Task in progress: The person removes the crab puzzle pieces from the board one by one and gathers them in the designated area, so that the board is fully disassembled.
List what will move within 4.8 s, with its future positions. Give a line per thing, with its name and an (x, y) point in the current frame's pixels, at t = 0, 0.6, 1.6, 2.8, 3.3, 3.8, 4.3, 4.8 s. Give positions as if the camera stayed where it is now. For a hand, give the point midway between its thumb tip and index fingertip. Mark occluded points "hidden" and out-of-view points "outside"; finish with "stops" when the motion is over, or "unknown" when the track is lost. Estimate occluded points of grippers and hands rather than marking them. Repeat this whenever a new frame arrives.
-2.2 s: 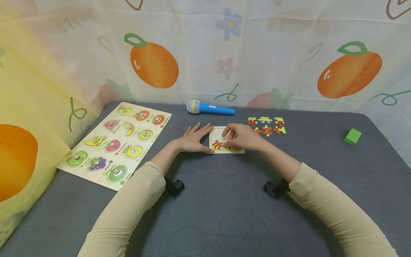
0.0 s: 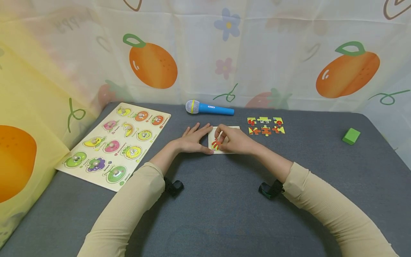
red and yellow crab-leg puzzle piece: (217, 145) (218, 144) (231, 133) (255, 141) (255, 142) (255, 142) (255, 142) hidden
right hand: (214, 142) (214, 139) (227, 127) (252, 137) (252, 138) (252, 138) (249, 136) (236, 139)

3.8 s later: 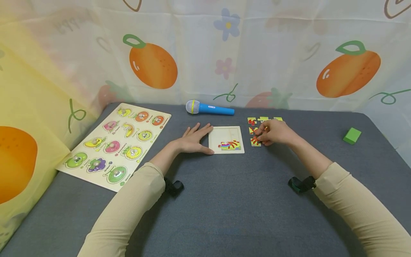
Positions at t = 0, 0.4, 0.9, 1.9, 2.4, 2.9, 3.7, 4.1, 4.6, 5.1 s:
right hand: (252, 138) (249, 136) (236, 139) (221, 146) (220, 147) (220, 147) (221, 146) stops

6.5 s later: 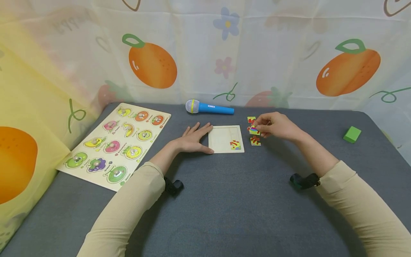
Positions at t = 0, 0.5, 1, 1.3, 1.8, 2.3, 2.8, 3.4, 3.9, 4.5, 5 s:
rainbow-striped puzzle piece: (254, 131) (267, 136) (269, 141) stops
right hand: (250, 128) (263, 133) (266, 137) (266, 138) (266, 137) (254, 135) (233, 142) stops

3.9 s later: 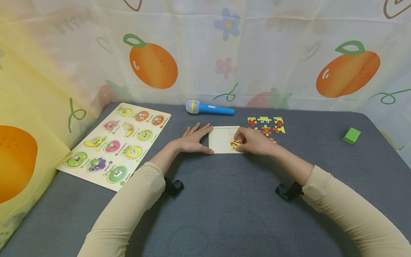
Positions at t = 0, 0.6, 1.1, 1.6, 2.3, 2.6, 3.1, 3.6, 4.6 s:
crab-leg puzzle piece with blue corner mark: (235, 145) (236, 144) (236, 144) (236, 144) (236, 145) (236, 144) (241, 141) (252, 138) (282, 135)
right hand: (232, 145) (232, 144) (232, 144) (233, 144) (232, 140) (232, 138) (238, 136) (248, 133) (278, 131)

